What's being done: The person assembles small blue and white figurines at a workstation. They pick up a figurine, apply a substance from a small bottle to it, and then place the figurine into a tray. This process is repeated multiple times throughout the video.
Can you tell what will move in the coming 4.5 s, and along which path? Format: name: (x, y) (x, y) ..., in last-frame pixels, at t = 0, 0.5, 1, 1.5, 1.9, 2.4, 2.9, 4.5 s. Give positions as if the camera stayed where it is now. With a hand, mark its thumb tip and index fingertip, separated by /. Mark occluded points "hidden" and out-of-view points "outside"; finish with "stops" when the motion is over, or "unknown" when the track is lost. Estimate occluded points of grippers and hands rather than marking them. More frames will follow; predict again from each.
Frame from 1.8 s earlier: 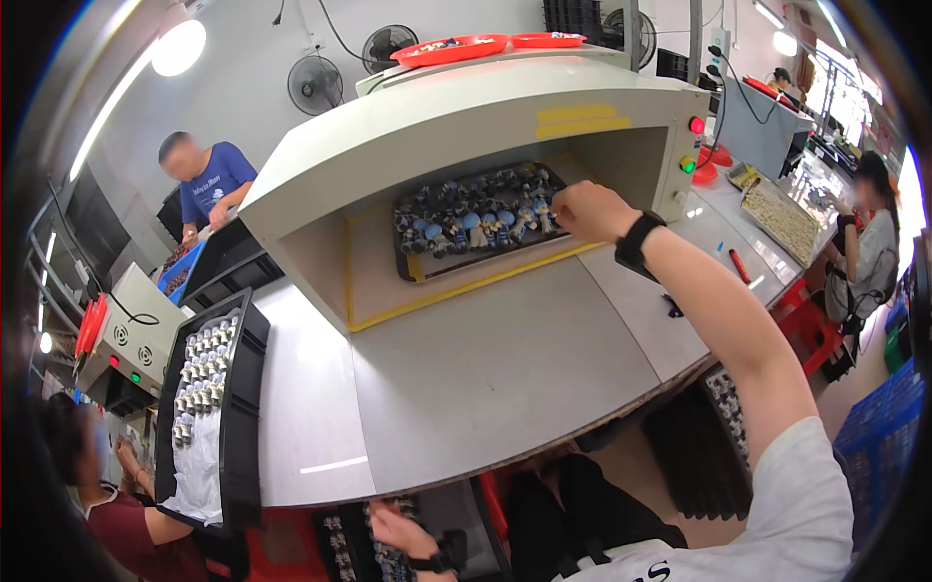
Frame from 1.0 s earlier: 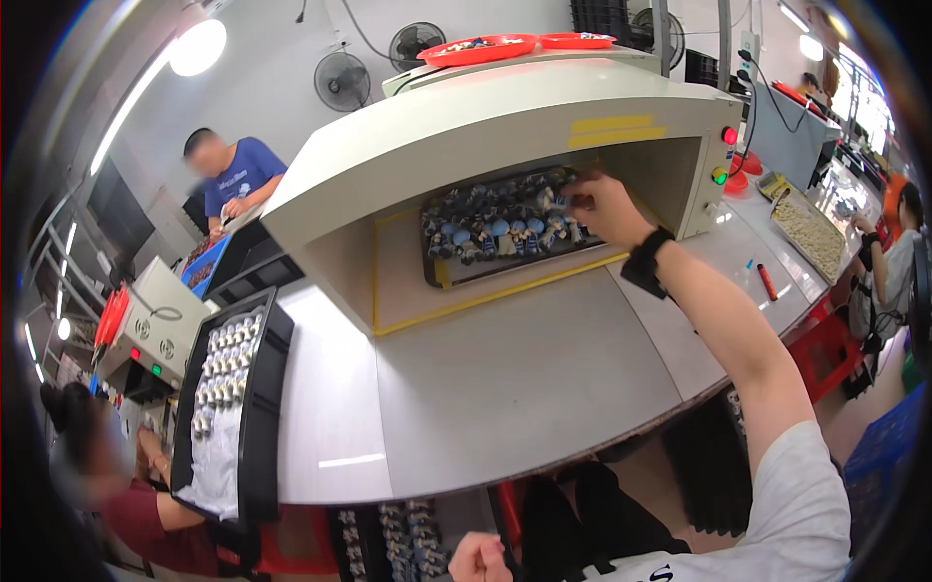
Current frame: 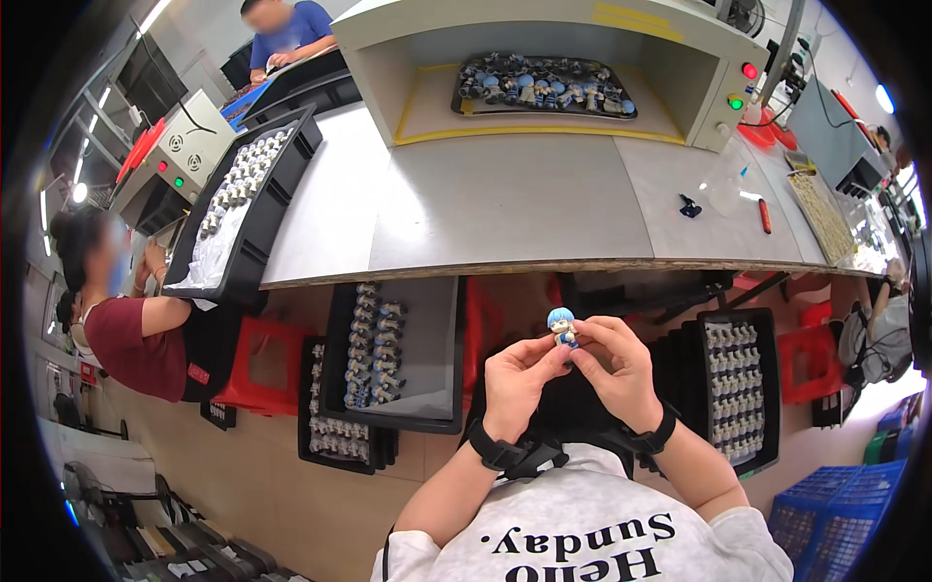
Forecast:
blue-haired figurine: (564, 329) (570, 338) (570, 341) (565, 344) (576, 333) (582, 338) (584, 347) (579, 348)
small glue bottle with blue nozzle: (727, 194) (727, 194) (727, 194) (727, 194) (723, 193) (665, 287) (643, 334) (640, 333)
left hand: (562, 349)/(563, 334) (563, 352)/(567, 341) (562, 353)/(560, 343) (554, 349)/(552, 341) (566, 339)/(565, 332) (569, 350)/(569, 343) (573, 359)/(573, 353) (570, 359)/(571, 356)
right hand: (576, 353)/(576, 324) (574, 361)/(578, 334) (572, 364)/(578, 335) (686, 258)/(700, 238) (713, 200)/(734, 198) (660, 304)/(652, 265) (644, 352)/(630, 328) (644, 349)/(631, 330)

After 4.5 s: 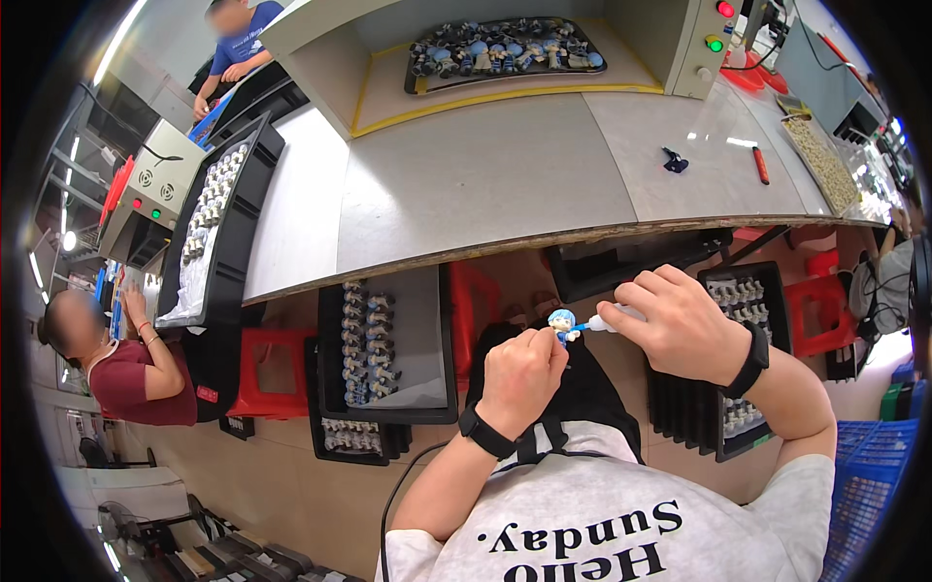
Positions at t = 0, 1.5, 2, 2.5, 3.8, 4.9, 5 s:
blue-haired figurine: (562, 329) (568, 318) (566, 318) (566, 320) (566, 338) (572, 357) (572, 358)
small glue bottle with blue nozzle: (615, 320) (718, 145) stops
left hand: (553, 342)/(553, 339) (555, 334)/(554, 322) (558, 340)/(554, 323) (562, 345)/(554, 325) (562, 358)/(563, 344) (563, 361)/(555, 371) (564, 360)/(554, 370)
right hand: (631, 327)/(614, 308) (586, 337)/(589, 323) (581, 340)/(587, 324) (585, 344)/(590, 330) (584, 353)/(584, 339) (596, 366)/(589, 354) (596, 367)/(588, 356)

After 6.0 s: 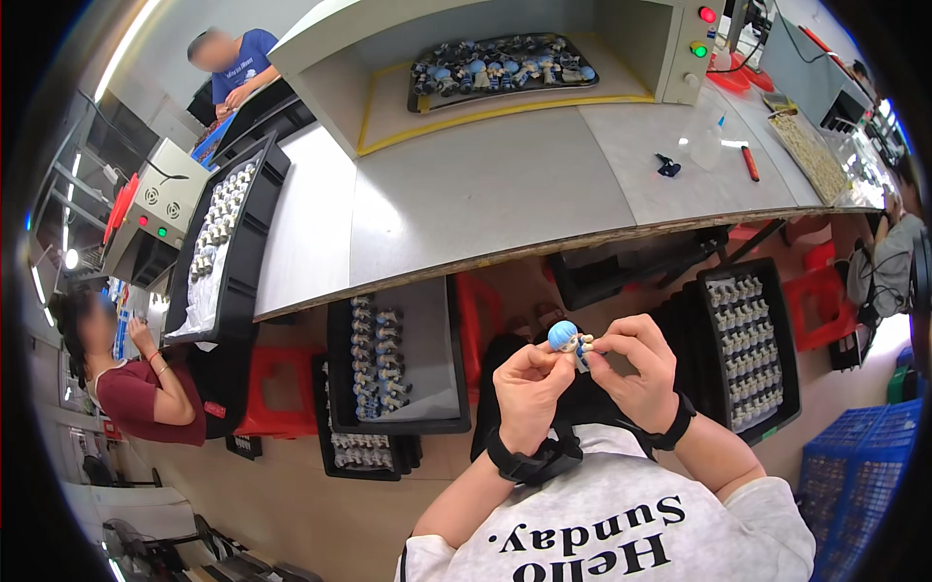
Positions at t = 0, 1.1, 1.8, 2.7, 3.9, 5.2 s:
blue-haired figurine: (571, 343) (568, 339) (566, 337) (561, 334) (548, 327) (503, 362)
left hand: (568, 357)/(564, 369) (566, 355)/(559, 366) (566, 353)/(560, 363) (559, 347)/(552, 356) (542, 340)/(538, 347) (490, 364)/(491, 343)
right hand: (590, 355)/(599, 345) (586, 353)/(593, 345) (585, 352)/(591, 344) (579, 357)/(586, 342) (562, 373)/(563, 353) (519, 389)/(528, 375)

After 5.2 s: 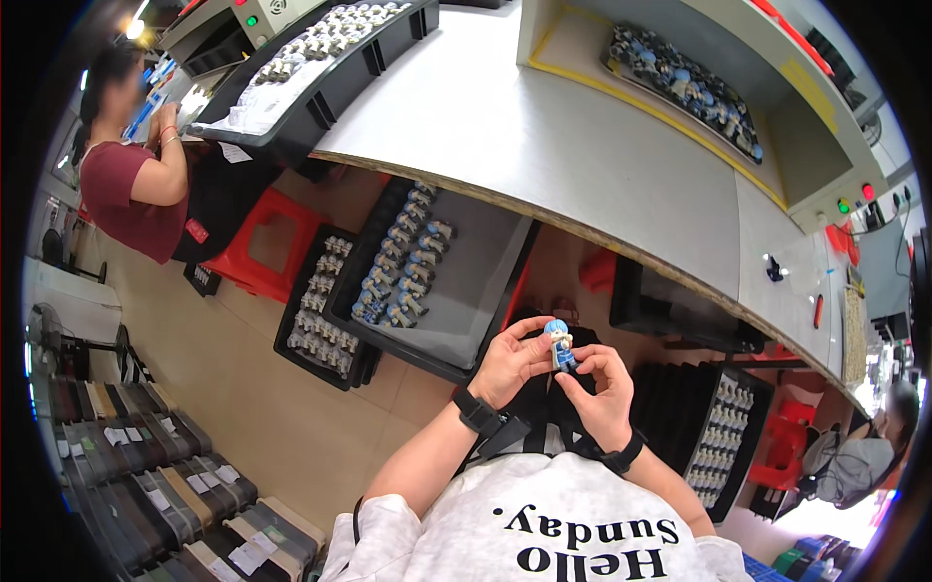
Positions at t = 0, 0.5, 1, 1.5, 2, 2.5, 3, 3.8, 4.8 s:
blue-haired figurine: (561, 345) (462, 237) hidden hidden hidden hidden hidden hidden hidden
blue-haired figurine: hidden hidden hidden hidden (711, 90) (651, 232) (630, 331) (642, 347) (640, 351)
left hand: (548, 340)/(553, 319) (467, 226)/(455, 223) (450, 217)/(443, 203) (456, 232)/(447, 219) (496, 292)/(499, 285) (608, 238)/(627, 230) (613, 313)/(635, 293) (630, 357)/(635, 344) (626, 362)/(633, 350)
right hand: (561, 379)/(580, 371) (650, 345)/(663, 327) (752, 296)/(763, 277) (714, 107)/(711, 98) (708, 90)/(702, 80) (685, 294)/(678, 267) (632, 371)/(648, 333) (633, 376)/(647, 351) (634, 373)/(647, 353)

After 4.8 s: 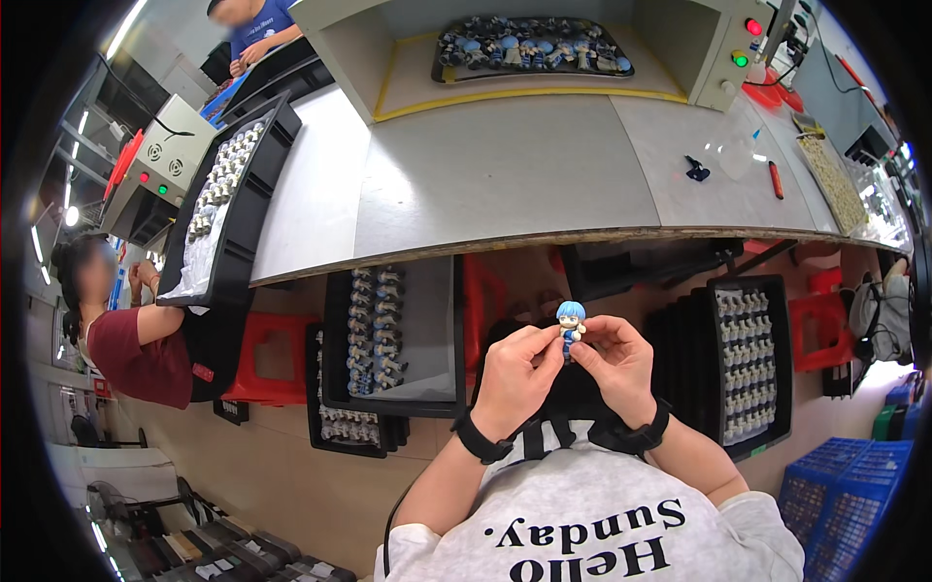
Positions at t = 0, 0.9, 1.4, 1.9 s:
small glue bottle with blue nozzle: (738, 157) (738, 157) (739, 163) (636, 329)
left hand: (560, 343)/(564, 329) (562, 326)/(561, 320) (558, 331)/(558, 327) (559, 349)/(560, 347)
right hand: (575, 350)/(582, 324) (727, 176)/(761, 164) (730, 177)/(731, 160) (638, 343)/(624, 320)

